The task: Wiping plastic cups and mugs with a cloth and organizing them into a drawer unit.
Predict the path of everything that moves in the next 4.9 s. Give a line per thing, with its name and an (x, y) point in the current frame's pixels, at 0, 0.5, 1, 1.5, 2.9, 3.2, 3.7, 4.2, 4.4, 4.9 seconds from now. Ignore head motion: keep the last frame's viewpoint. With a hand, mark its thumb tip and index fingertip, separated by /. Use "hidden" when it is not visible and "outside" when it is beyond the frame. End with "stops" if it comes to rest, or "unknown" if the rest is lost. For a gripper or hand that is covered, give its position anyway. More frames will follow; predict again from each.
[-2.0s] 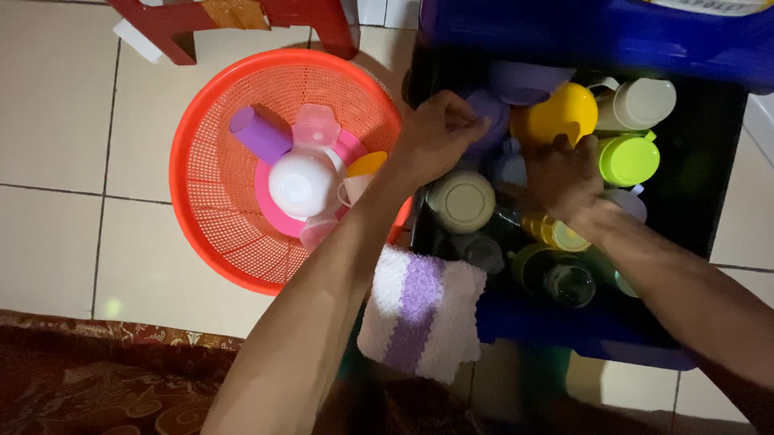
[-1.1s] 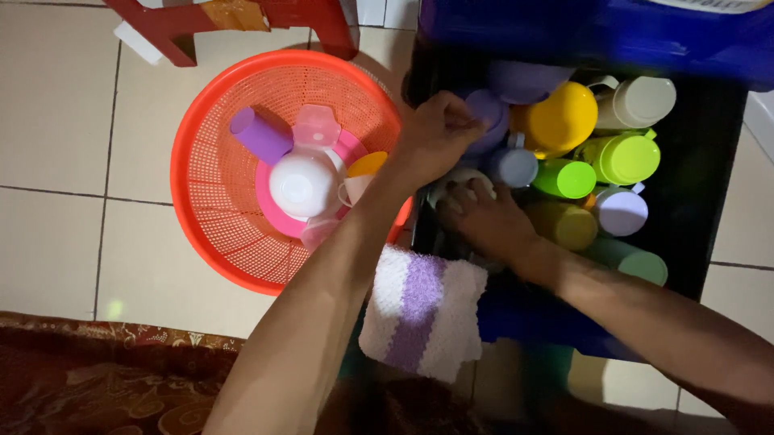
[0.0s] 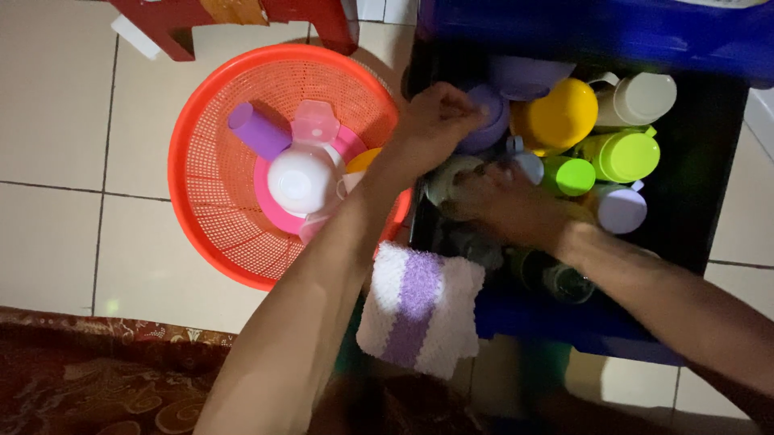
purple plastic cup: (259, 128) (259, 131) (258, 133) (258, 128) hidden hidden (726, 93) outside outside outside
left hand: (482, 111)/(467, 106) (285, 111)/(285, 97) (276, 130)/(240, 137) (247, 109)/(235, 121) outside (609, 3)/outside outside outside outside outside
right hand: (483, 220)/(457, 200) (467, 191)/(463, 183) (432, 282)/(463, 267) (438, 291)/(442, 275) (708, 407)/(760, 228) unknown

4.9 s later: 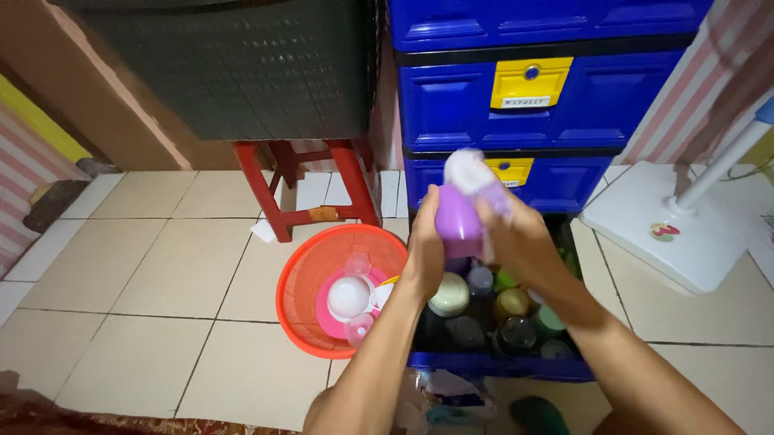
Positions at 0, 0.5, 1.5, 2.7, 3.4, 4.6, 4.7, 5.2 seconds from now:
purple plastic cup: (458, 221) (456, 210) (457, 208) hidden (451, 230) (436, 204) (435, 200) (436, 194)
white and purple striped cloth: (478, 184) (482, 174) (481, 165) (462, 200) (469, 174) (467, 199) (468, 195) (468, 201)
left hand: (439, 182)/(452, 177) (433, 181)/(444, 174) (434, 183)/(437, 179) (440, 186)/(457, 187) (420, 186)/(450, 191) (423, 197)/(432, 176) (421, 191)/(430, 172) (419, 182)/(429, 173)
right hand: (476, 210)/(472, 180) (490, 203)/(476, 199) (476, 195)/(473, 175) (462, 263)/(436, 216) (472, 216)/(461, 174) (460, 254)/(438, 228) (461, 253)/(447, 211) (459, 263)/(442, 220)

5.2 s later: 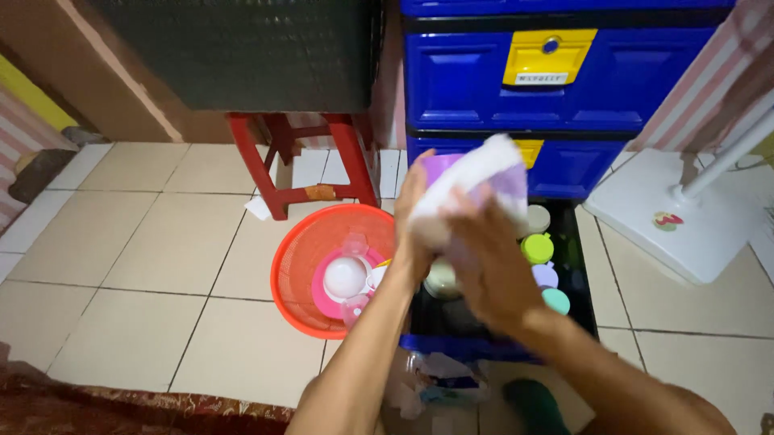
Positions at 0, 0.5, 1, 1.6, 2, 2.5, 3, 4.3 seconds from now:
purple plastic cup: (443, 179) (448, 178) (449, 182) (477, 203) (478, 203) (465, 211) (482, 220) (443, 183)
white and purple striped cloth: (478, 187) (481, 180) (476, 194) (502, 154) (502, 158) (501, 151) (492, 184) (482, 192)
left hand: (425, 166)/(436, 157) (435, 179)/(445, 156) (405, 175)/(435, 164) (453, 180)/(465, 154) (473, 191)/(462, 154) (496, 227)/(466, 168) (481, 247)/(473, 201) (423, 165)/(448, 183)
right hand: (465, 252)/(449, 206) (469, 236)/(457, 189) (452, 241)/(435, 207) (502, 177)/(494, 170) (495, 186)/(500, 155) (485, 212)/(470, 173) (499, 194)/(483, 193) (455, 244)/(454, 203)

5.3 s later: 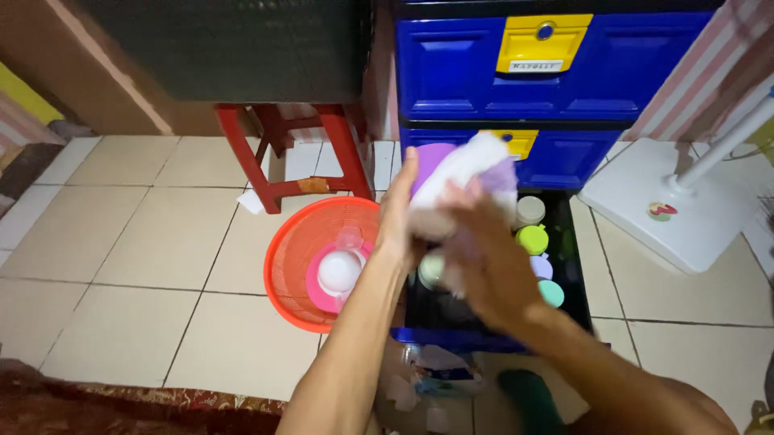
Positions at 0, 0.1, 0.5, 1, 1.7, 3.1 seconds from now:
purple plastic cup: (433, 172) (455, 198) (430, 177) (433, 174) (465, 209) (401, 181)
white and purple striped cloth: (472, 179) (487, 151) (467, 175) (472, 176) (485, 153) (456, 261)
left hand: (409, 141)/(434, 157) (430, 149)/(455, 165) (405, 156)/(435, 176) (414, 160)/(434, 168) (449, 162)/(468, 177) (369, 149)/(390, 160)
right hand: (460, 246)/(443, 195) (483, 202)/(477, 154) (456, 239)/(439, 193) (454, 237)/(439, 197) (484, 180)/(483, 155) (475, 242)/(463, 247)

